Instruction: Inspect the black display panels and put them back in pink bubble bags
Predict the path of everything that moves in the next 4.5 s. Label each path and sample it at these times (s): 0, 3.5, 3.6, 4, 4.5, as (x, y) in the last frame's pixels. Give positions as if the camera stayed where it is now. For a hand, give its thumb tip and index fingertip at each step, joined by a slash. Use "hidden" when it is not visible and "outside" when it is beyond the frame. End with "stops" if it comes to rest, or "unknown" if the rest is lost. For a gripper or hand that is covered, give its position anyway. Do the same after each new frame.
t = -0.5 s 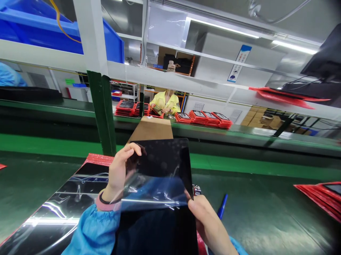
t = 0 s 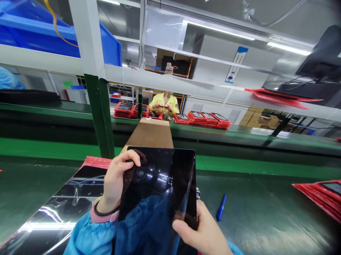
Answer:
black display panel with clear film: (156, 211) (201, 210) (199, 212) (200, 214) (207, 212)
right hand: (174, 222)/(181, 213) (214, 180)/(214, 190) (214, 179)/(215, 189) (217, 179)/(220, 189) (227, 180)/(229, 189)

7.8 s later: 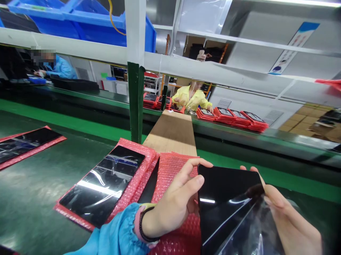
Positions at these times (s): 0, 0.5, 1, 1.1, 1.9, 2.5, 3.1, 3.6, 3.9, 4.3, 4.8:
black display panel with clear film: (237, 221) (246, 225) (244, 229) (244, 227) (199, 206) (191, 205) (120, 187) (112, 184) (112, 184) (107, 188) (107, 188)
pink bubble bag: (175, 209) (175, 209) (175, 209) (175, 209) (175, 209) (189, 212) (120, 190) (113, 188) (113, 188) (108, 191) (108, 191)
black display panel with clear film: hidden hidden hidden hidden hidden hidden (184, 194) (184, 194) (187, 192) (225, 169) (268, 165)
left hand: (206, 175)/(208, 167) (217, 196)/(210, 157) (217, 202)/(206, 150) (216, 196)/(206, 152) (165, 177)/(163, 165) (177, 182)/(173, 176) (119, 169)/(121, 163) (114, 165)/(116, 159) (111, 158)/(111, 154) (164, 202)/(171, 186) (188, 212)/(189, 193)

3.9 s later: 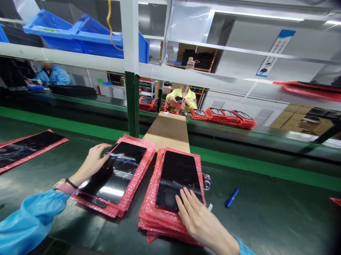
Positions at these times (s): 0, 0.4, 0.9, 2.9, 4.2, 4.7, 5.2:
black display panel with clear film: (180, 179) (209, 157) (242, 151) (219, 159) (177, 144) (178, 160) (169, 163)
pink bubble bag: hidden (178, 189) (178, 189) (181, 179) (185, 189) stops
left hand: (113, 151)/(113, 148) (158, 183)/(164, 171) (177, 189)/(179, 177) (171, 142)/(172, 147) (137, 130)/(139, 130) (136, 132)/(137, 133) (136, 132)/(136, 135)
right hand: (184, 210)/(177, 196) (231, 172)/(226, 166) (272, 179)/(268, 182) (250, 183)/(227, 162) (202, 181)/(208, 153) (206, 183)/(204, 194) (219, 181)/(209, 183)

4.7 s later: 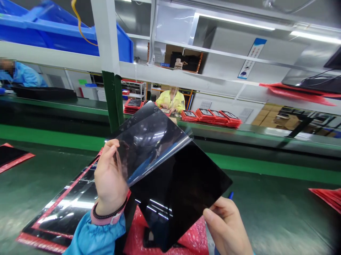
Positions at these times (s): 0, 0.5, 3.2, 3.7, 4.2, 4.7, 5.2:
black display panel with clear film: (169, 174) (161, 178) (209, 203) (201, 199) (188, 204) (195, 207) (196, 209)
left hand: (115, 147)/(116, 147) (116, 145)/(116, 149) (172, 218)/(154, 179) (179, 215)/(175, 178) (159, 171)/(165, 157) (166, 163)/(163, 149) (165, 158)/(163, 146)
right hand: (205, 210)/(203, 220) (219, 205)/(207, 204) (229, 190)/(234, 207) (217, 183)/(226, 187) unknown

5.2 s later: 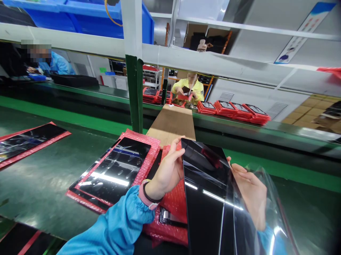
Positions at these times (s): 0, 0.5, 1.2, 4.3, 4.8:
right hand: (238, 172)/(236, 166) (223, 166)/(226, 157) (234, 169)/(243, 168) (223, 168)/(224, 163) unknown

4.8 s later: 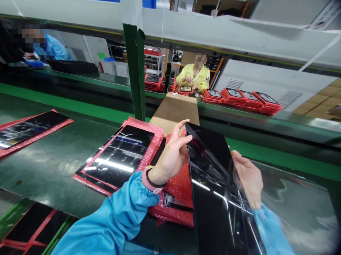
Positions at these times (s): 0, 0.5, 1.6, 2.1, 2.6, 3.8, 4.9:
black display panel with clear film: (220, 190) (218, 190) (196, 173) (159, 166) (120, 158) (115, 160) (115, 160)
pink bubble bag: (180, 183) (180, 183) (193, 175) (156, 167) (122, 160) (117, 162) (117, 162)
display panel with silver back: (175, 201) (175, 201) (175, 201) (175, 201) (175, 201) (233, 188) (249, 219)
left hand: (193, 136)/(190, 120) (192, 134)/(190, 120) (186, 161)/(174, 159) (149, 150)/(147, 148) (115, 151)/(115, 148) (170, 177)/(172, 180) (168, 162)/(180, 193)

